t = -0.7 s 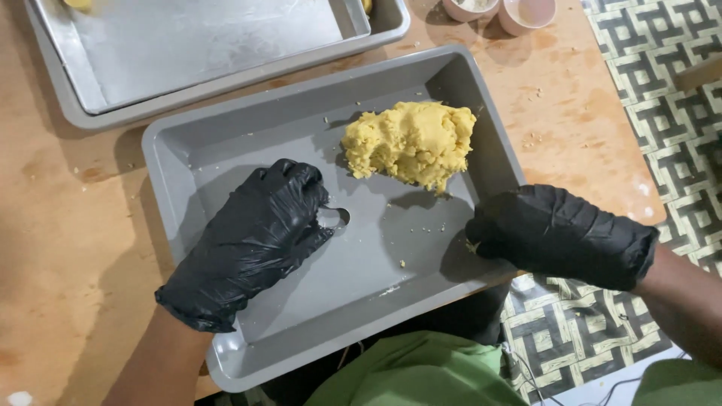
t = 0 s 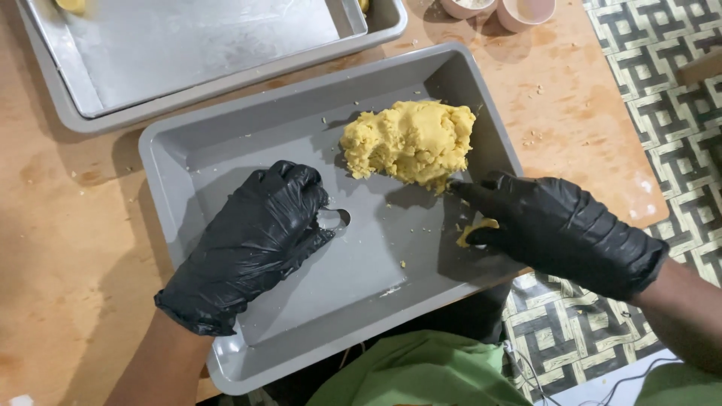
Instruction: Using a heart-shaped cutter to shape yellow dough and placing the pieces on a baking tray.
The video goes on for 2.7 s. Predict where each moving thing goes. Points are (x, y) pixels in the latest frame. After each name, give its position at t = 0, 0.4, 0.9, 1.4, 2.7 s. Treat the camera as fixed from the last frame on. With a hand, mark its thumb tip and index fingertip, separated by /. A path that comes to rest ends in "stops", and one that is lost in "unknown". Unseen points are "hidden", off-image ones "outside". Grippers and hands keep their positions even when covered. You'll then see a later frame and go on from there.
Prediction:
right hand: (478, 235)/(458, 194) (464, 223)/(477, 202) (469, 240)/(451, 213) (481, 207)/(438, 183) (476, 206)/(460, 181)

